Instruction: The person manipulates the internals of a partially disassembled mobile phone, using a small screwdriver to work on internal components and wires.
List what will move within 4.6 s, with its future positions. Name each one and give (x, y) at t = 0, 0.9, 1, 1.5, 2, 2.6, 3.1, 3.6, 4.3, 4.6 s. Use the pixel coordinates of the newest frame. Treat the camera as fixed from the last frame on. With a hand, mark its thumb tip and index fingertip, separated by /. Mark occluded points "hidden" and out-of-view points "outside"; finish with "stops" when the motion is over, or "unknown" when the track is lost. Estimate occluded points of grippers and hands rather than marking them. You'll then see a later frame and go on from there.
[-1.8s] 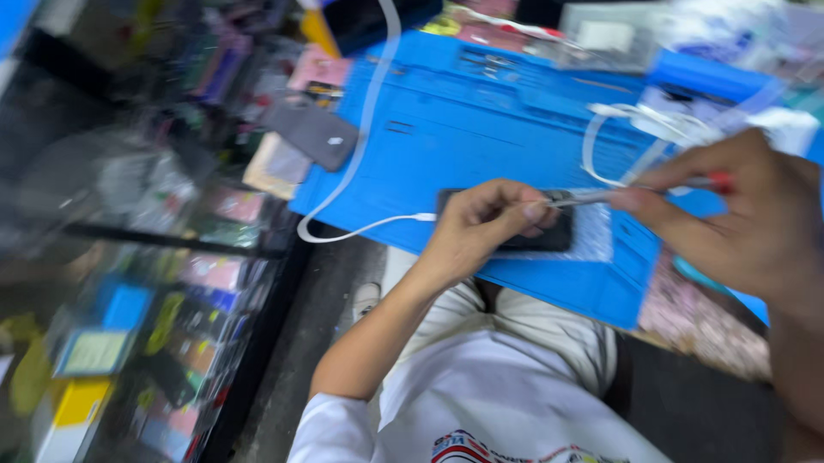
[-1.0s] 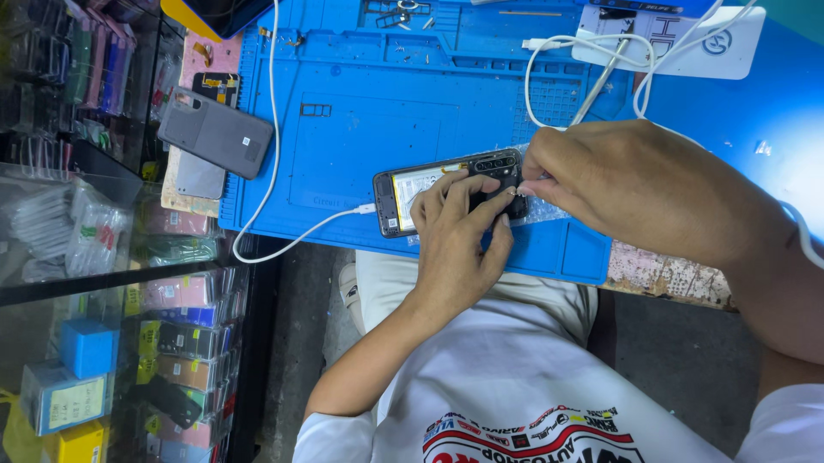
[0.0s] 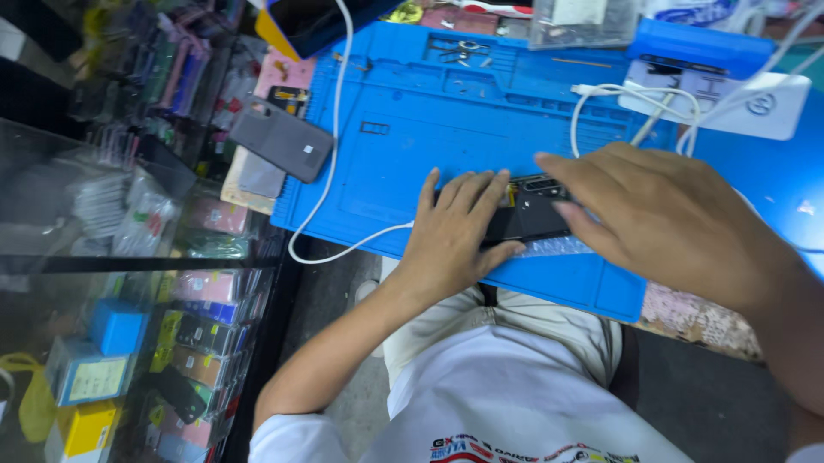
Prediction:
small silver screwdriver with red cap: (566, 195) (573, 194) (576, 178) (590, 184) (623, 170) (613, 182) (576, 214) (547, 225) (537, 222) hidden
left hand: (513, 244)/(498, 170) (445, 74)/(440, 71) (449, 71)/(445, 59) (473, 147)/(463, 138) (492, 165)/(508, 167) (489, 178)/(501, 178) (514, 265)/(533, 232) (505, 268)/(521, 231) (518, 266)/(528, 227) (469, 182)/(473, 158)
right hand: (563, 217)/(544, 170) (563, 206)/(568, 170) (568, 204)/(577, 178) (575, 198)/(600, 180) (601, 171)/(670, 150) (592, 197)/(653, 167) (563, 234)/(580, 200) (539, 244)/(558, 218) (541, 246)/(549, 219) (544, 235)/(544, 204)

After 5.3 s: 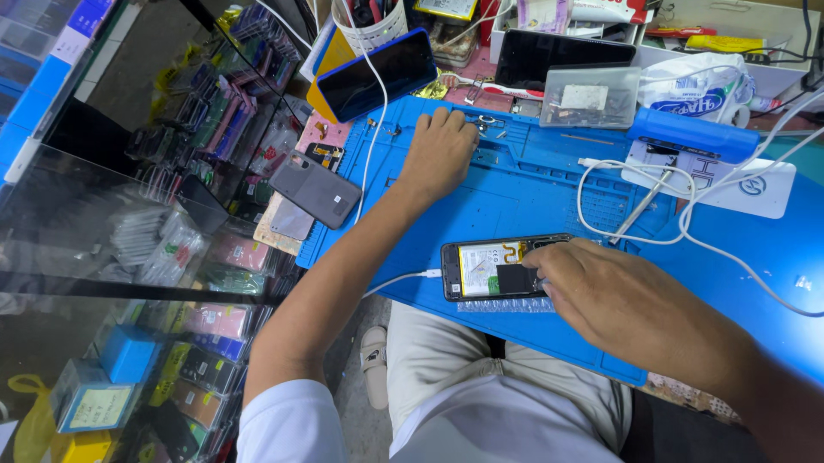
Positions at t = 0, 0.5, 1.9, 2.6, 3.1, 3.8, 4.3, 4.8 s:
small silver screwdriver with red cap: hidden hidden hidden hidden (598, 265) (603, 267) (607, 274) (621, 287)
left hand: (472, 146)/(471, 142) (472, 152)/(471, 146) (506, 301)/(503, 290) (515, 296)/(509, 288) (506, 259)/(514, 263) (498, 256)/(499, 273) (507, 257)/(506, 267) (556, 321)/(572, 290)
right hand: (546, 293)/(533, 264) (532, 296)/(543, 272) (540, 278)/(552, 260) (546, 264)/(569, 252) (582, 265)/(624, 248) (584, 270)/(625, 252) (582, 282)/(620, 264) (596, 293)/(625, 284)

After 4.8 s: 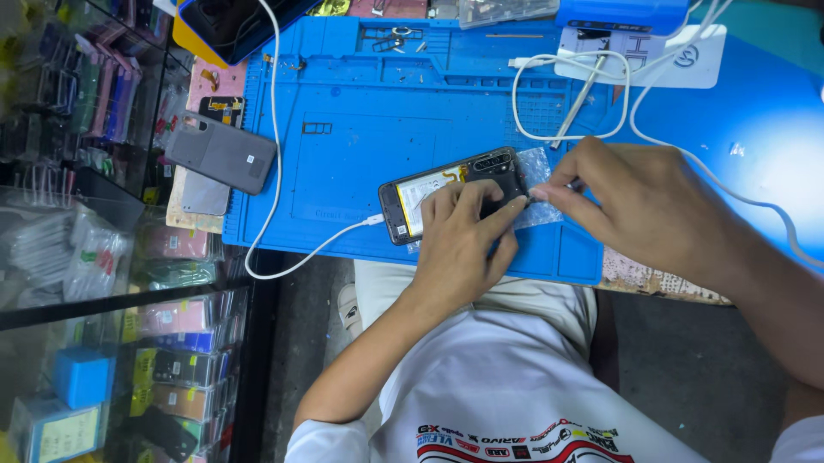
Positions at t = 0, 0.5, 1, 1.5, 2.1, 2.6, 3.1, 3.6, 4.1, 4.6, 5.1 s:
small silver screwdriver with red cap: (569, 188) (558, 192) (554, 191) hidden hidden (547, 203) (566, 176) (559, 181) (557, 176) (557, 189) (578, 175)
left hand: (509, 237)/(520, 201) (510, 236)/(518, 200) (511, 233)/(519, 200) (509, 233)/(515, 204) (456, 224)/(445, 179) (455, 247)/(417, 164) (399, 95)/(407, 76) (400, 60)/(396, 59) (398, 59)/(394, 47) (423, 235)/(410, 223) (450, 258)/(442, 241)
right hand: (543, 200)/(573, 184) (539, 204)/(564, 189) (538, 203)/(562, 188) (532, 212)/(553, 200) (528, 223)/(542, 203) (545, 224)/(541, 190) (551, 204)/(549, 163) (548, 210)/(547, 173) (543, 204)/(549, 167) (538, 209)/(553, 184) (559, 187)/(581, 162)

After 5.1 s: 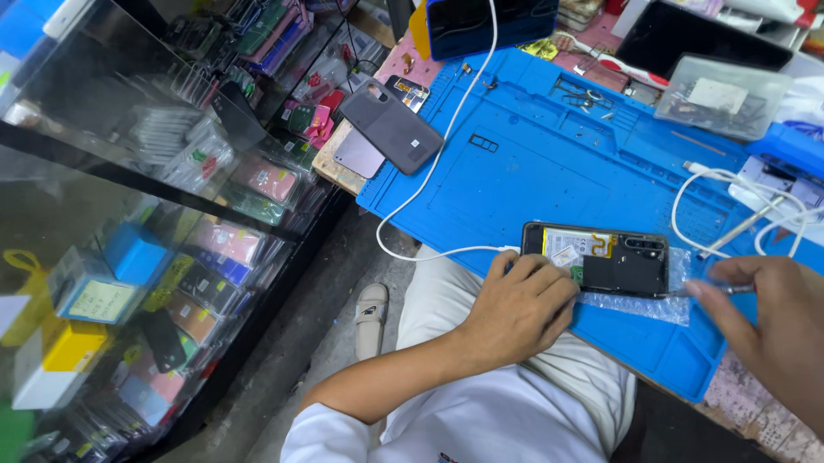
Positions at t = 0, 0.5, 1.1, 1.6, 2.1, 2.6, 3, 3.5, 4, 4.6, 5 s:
small silver screwdriver with red cap: (721, 291) (714, 293) (657, 198) (626, 195) (629, 208) (578, 211) (576, 211) (585, 212) hidden hidden hidden
left hand: (569, 307)/(572, 289) (567, 303)/(570, 287) (514, 189)/(522, 190) (506, 188)/(510, 190) (530, 221)/(536, 216) (526, 261)/(539, 224) (546, 288)/(530, 226) (555, 297)/(532, 205) (559, 140)/(561, 135) (576, 128)/(573, 121) (523, 189)/(515, 188)
right hand: (696, 293)/(728, 281) (680, 296)/(709, 290) (646, 195)/(710, 187) (608, 192)/(667, 180) (611, 210)/(653, 191) (558, 217)/(577, 202) (558, 218)/(574, 194) (565, 217)/(579, 194) (567, 242)/(568, 218) (556, 225)/(571, 208) (555, 223)/(572, 198)

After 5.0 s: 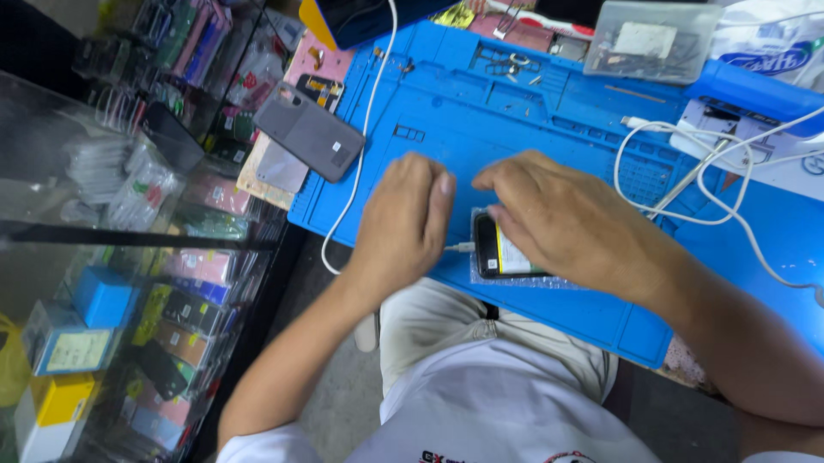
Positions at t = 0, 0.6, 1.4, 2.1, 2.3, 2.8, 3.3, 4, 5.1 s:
small silver screwdriver with red cap: hidden (509, 199) (521, 193) (538, 223) (520, 231) hidden hidden hidden hidden
left hand: (449, 183)/(442, 183) (511, 305)/(502, 295) (432, 203)/(445, 209) (479, 246)/(484, 234) (485, 270)/(493, 242) (483, 276)/(491, 244) (461, 167)/(467, 151) (509, 114)/(512, 107) (435, 105)/(438, 134)
right hand: (486, 214)/(498, 185) (486, 208)/(508, 180) (508, 191)/(552, 180) (531, 234)/(552, 208) (511, 240)/(535, 220) (495, 248)/(517, 230) (492, 261)/(486, 238) (504, 258)/(494, 232) (506, 210)/(547, 199)

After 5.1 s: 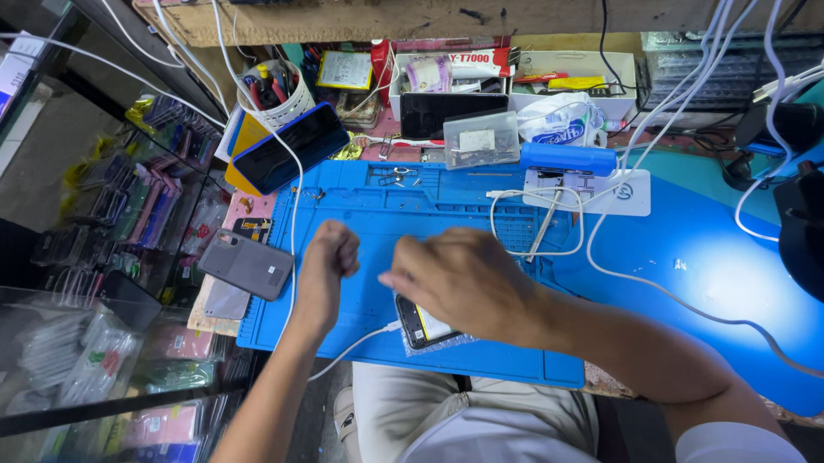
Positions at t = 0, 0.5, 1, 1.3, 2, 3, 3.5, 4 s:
small silver screwdriver with red cap: hidden (380, 287) (379, 300) (382, 297) (417, 317) hidden hidden hidden
left hand: (334, 223)/(344, 243) (326, 294)/(336, 292) (329, 308)/(340, 309) (327, 308)/(340, 309) (404, 363)/(407, 329) (363, 287)/(364, 264) (399, 218)/(412, 206) (391, 211)/(398, 208)
right hand: (389, 289)/(414, 273) (377, 303)/(399, 287) (381, 309)/(392, 295) (384, 304)/(395, 290) (409, 324)/(424, 309) (397, 347)/(375, 317) (412, 328)/(396, 303) (419, 335)/(406, 318)

